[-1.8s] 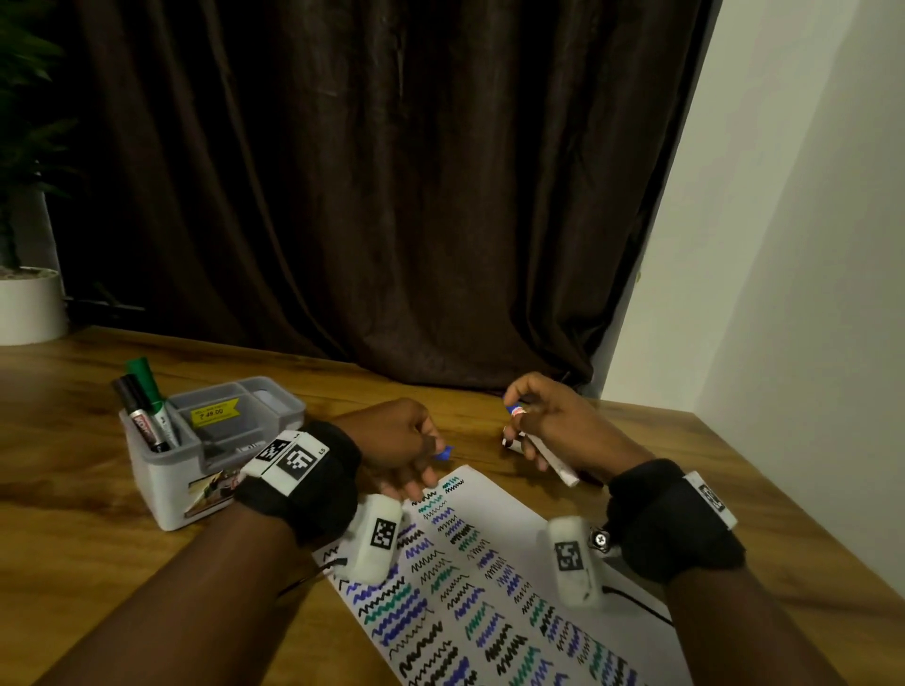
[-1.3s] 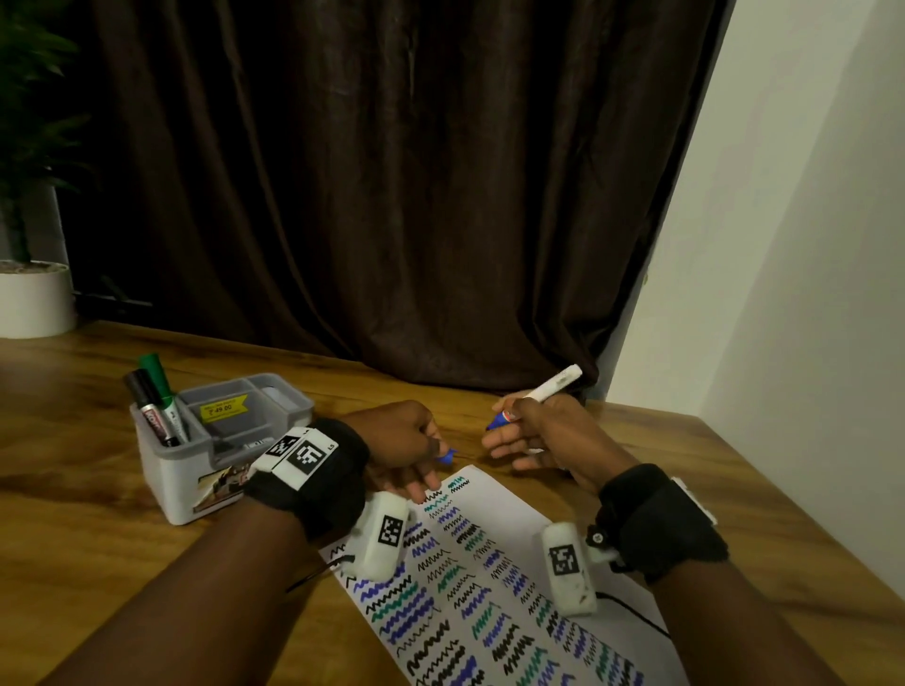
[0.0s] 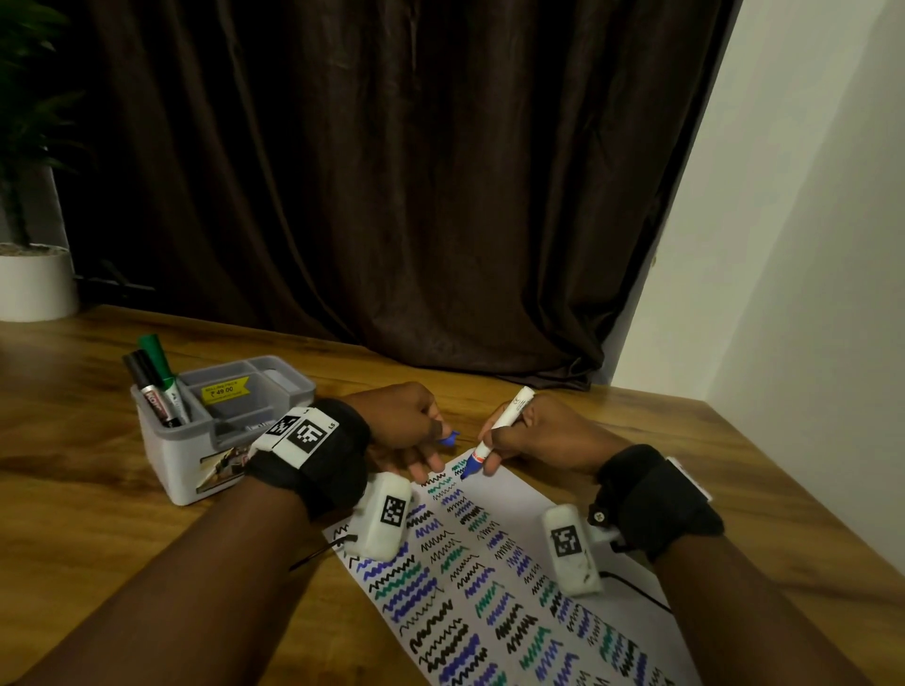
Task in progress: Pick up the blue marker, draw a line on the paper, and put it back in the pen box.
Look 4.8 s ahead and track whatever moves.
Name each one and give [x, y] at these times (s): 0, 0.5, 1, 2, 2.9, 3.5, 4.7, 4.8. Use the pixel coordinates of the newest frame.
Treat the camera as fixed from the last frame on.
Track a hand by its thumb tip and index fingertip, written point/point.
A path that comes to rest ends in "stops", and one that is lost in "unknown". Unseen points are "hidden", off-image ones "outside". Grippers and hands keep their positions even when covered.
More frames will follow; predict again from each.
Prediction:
blue marker with white barrel: [498, 431] [500, 432] [503, 429] [515, 415] [516, 372] [495, 374] [164, 308] [134, 329]
blue marker cap: [450, 440] [448, 440] [448, 439] [447, 439] [455, 375] [440, 368] [115, 232] [93, 257]
left hand: [450, 427]/[446, 437] [450, 427]/[446, 438] [450, 427]/[446, 437] [450, 427]/[446, 436] [448, 368]/[451, 371] [475, 366]/[475, 373] [155, 248]/[141, 270] [130, 269]/[116, 289]
right hand: [489, 438]/[481, 444] [491, 437]/[484, 444] [496, 433]/[490, 444] [504, 416]/[499, 431] [521, 365]/[506, 364] [502, 378]/[491, 368] [490, 441]/[488, 447] [488, 442]/[487, 447]

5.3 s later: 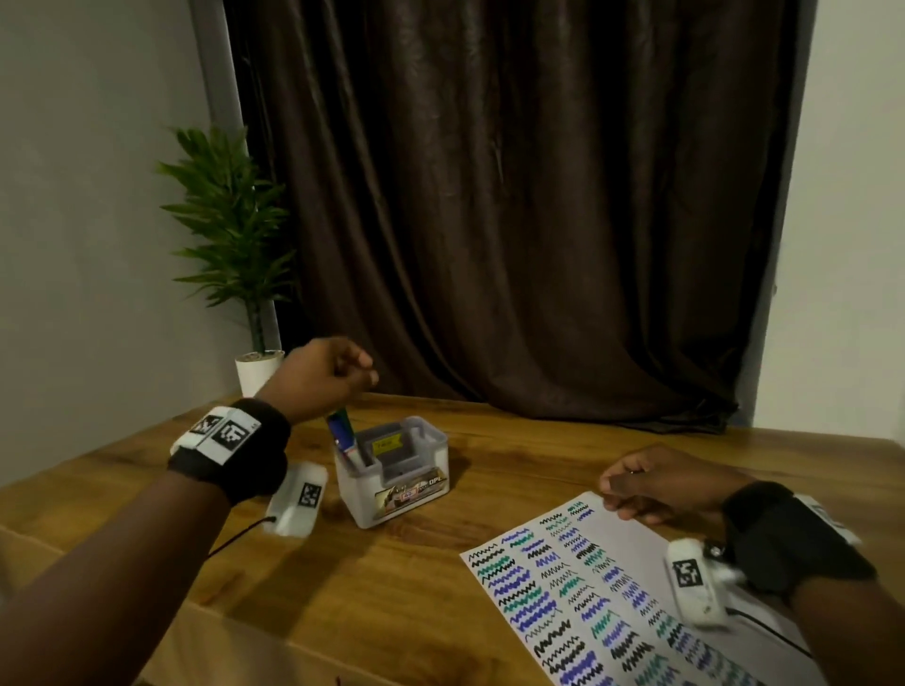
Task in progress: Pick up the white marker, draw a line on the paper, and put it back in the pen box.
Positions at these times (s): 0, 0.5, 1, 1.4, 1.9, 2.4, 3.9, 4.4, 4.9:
white marker with black tip: hidden [678, 486] [670, 483] [667, 488] [649, 408] [637, 427] [626, 432] [666, 467] [610, 420]
black marker cap: hidden [723, 502] [678, 473] [644, 451] [603, 425] [596, 428] [596, 427] [567, 456] [564, 474]
left hand: [375, 376]/[369, 368] [605, 411]/[603, 403] [603, 450]/[603, 444] [603, 456]/[603, 450] [595, 424]/[598, 429] [595, 424]/[594, 429] [596, 430]/[599, 432] [564, 446]/[562, 462] [563, 461]/[556, 482]
right hand: [600, 484]/[599, 489] [687, 434]/[686, 444] [699, 502]/[705, 490] [699, 514]/[706, 507] [636, 418]/[635, 406] [622, 421]/[626, 402] [602, 430]/[596, 424] [638, 432]/[622, 429] [594, 438]/[595, 446]

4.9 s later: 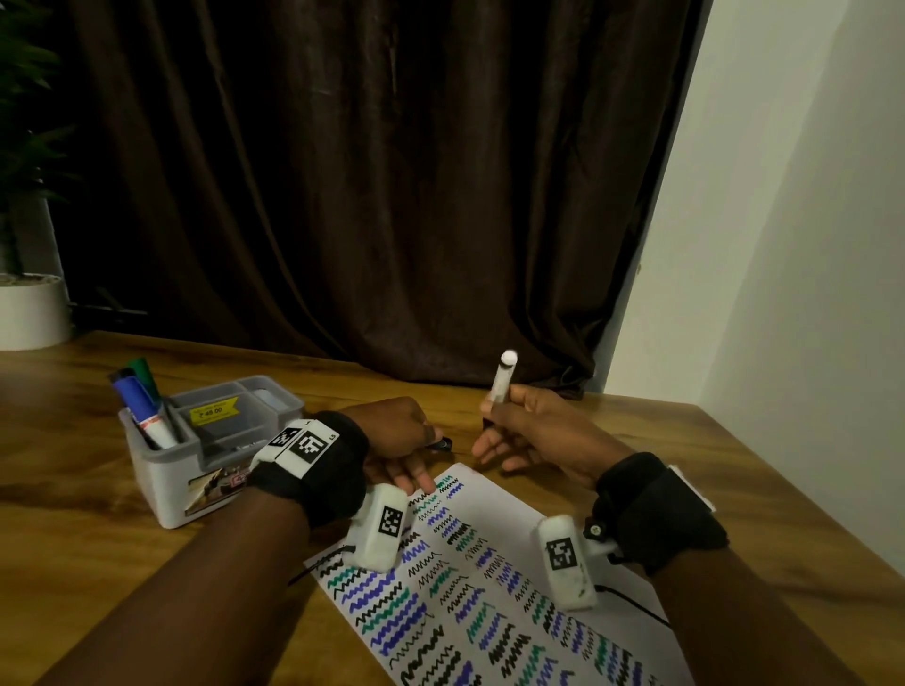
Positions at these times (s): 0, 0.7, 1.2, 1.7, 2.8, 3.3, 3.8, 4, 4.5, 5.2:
white marker with black tip: [499, 386] [492, 449] [492, 450] [495, 449] [502, 445] [503, 443] [507, 442] [506, 441] [532, 385] [520, 373]
black marker cap: [441, 444] [440, 445] [441, 444] [439, 446] [439, 446] [439, 446] [440, 446] [440, 445] [447, 390] [468, 377]
left hand: [442, 430]/[432, 453] [443, 428]/[434, 451] [442, 429]/[434, 450] [442, 429]/[433, 450] [442, 429]/[432, 450] [441, 429]/[432, 450] [443, 429]/[433, 450] [442, 429]/[432, 449] [440, 381]/[443, 385] [461, 376]/[467, 377]
right hand: [479, 406]/[478, 414] [476, 467]/[473, 470] [476, 471]/[473, 468] [479, 469]/[476, 466] [484, 461]/[481, 461] [486, 458]/[483, 456] [489, 461]/[487, 458] [486, 460]/[488, 452] [511, 382]/[496, 379] [505, 373]/[501, 369]

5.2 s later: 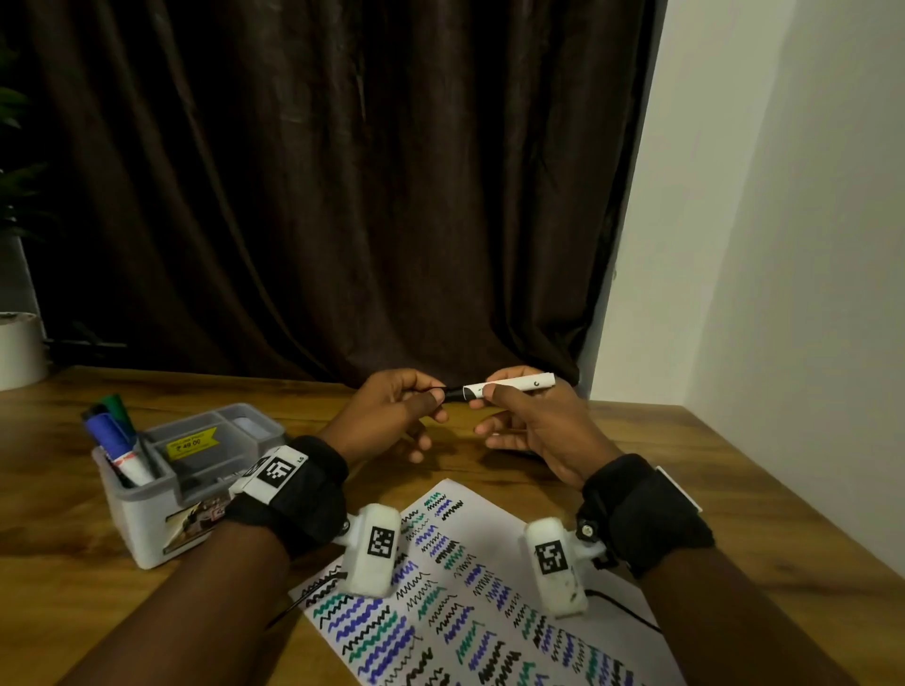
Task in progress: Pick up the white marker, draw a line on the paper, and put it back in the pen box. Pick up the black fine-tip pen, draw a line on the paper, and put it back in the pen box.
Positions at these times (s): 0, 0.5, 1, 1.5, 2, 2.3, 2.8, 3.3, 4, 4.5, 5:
white marker with black tip: [498, 386] [473, 400] [465, 389] [345, 349] [197, 359] [228, 391] [244, 412] [259, 432] stops
black fine-tip pen: hidden hidden hidden hidden hidden hidden hidden [540, 453] [541, 461] [501, 399] [486, 414]
black marker cap: [447, 393] [419, 399] [413, 392] [288, 324] [160, 307] [186, 336] [227, 382] [265, 424] stops
left hand: [441, 392]/[448, 393] [452, 395]/[458, 403] [447, 386]/[453, 387] [325, 326]/[324, 334] [205, 313]/[194, 337] [245, 354]/[229, 375] [301, 275]/[291, 279] [439, 395]/[443, 387] [443, 421]/[445, 414] [456, 417]/[460, 418] [450, 401]/[449, 430]
right hand: [484, 387]/[481, 382] [471, 407]/[466, 395] [468, 412]/[470, 399] [457, 471]/[454, 477] [454, 478]/[452, 482] [456, 475]/[453, 481] [454, 476]/[453, 479] [558, 424]/[564, 434] [548, 477]/[561, 477] [483, 411]/[476, 397] [478, 418]/[480, 406]

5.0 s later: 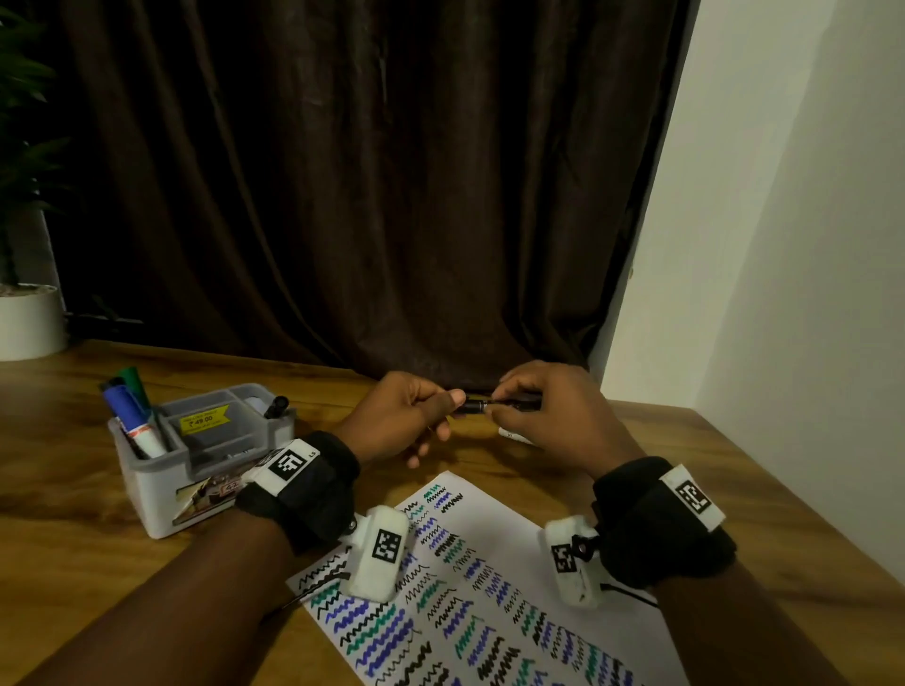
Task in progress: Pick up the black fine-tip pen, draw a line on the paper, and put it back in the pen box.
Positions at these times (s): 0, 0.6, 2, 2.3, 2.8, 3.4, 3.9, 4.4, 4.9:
black fine-tip pen: [495, 406] [490, 413] [502, 398] [518, 395] [490, 453] [489, 462] stops
black pen cap: [464, 407] [460, 409] [435, 443] stops
left hand: [460, 391]/[457, 420] [471, 409]/[472, 409] [435, 423]/[430, 451] stops
right hand: [487, 409]/[490, 398] [474, 417]/[473, 421] [505, 410]/[492, 394] [492, 399]/[478, 423] [473, 473]/[468, 472] [476, 479]/[469, 480] [473, 481]/[467, 482] [475, 475]/[470, 478] [477, 473]/[471, 478]

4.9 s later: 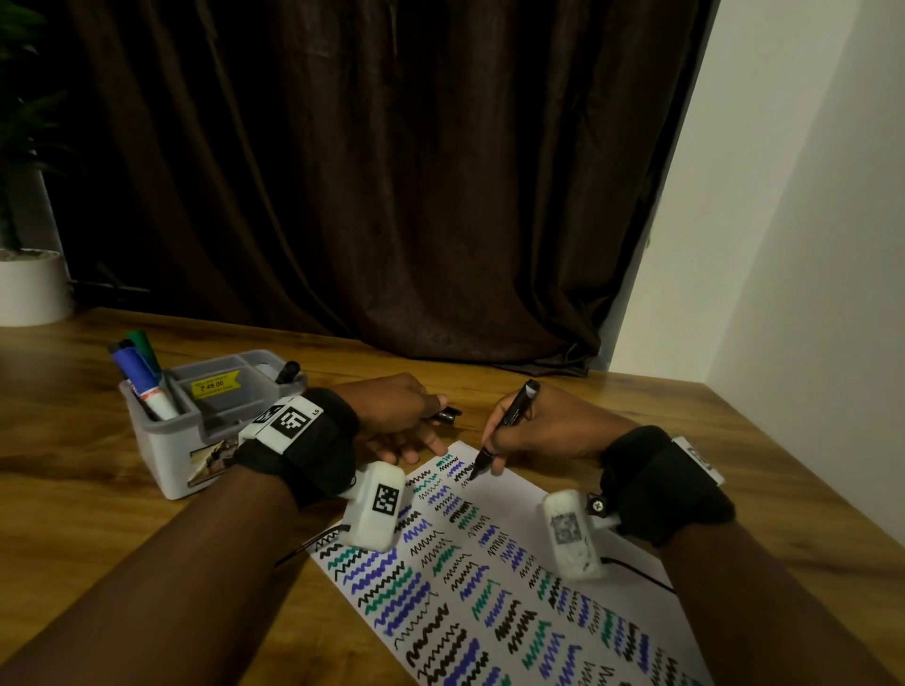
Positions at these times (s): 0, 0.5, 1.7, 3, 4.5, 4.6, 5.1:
black fine-tip pen: [505, 429] [509, 425] [530, 381] [488, 363] [477, 365] [475, 364] [435, 262]
black pen cap: [445, 414] [446, 414] [447, 385] [438, 358] [432, 357] [431, 356] [389, 239]
left hand: [448, 396]/[441, 423] [447, 395]/[442, 424] [444, 365]/[441, 386] [471, 354]/[476, 365] [466, 361]/[467, 364] [466, 361]/[465, 366] [429, 247]/[423, 250]
right hand: [489, 441]/[483, 446] [491, 437]/[488, 443] [504, 391]/[499, 390] [487, 375]/[481, 355] [482, 380]/[479, 351] [482, 380]/[482, 351] [479, 416]/[480, 414]

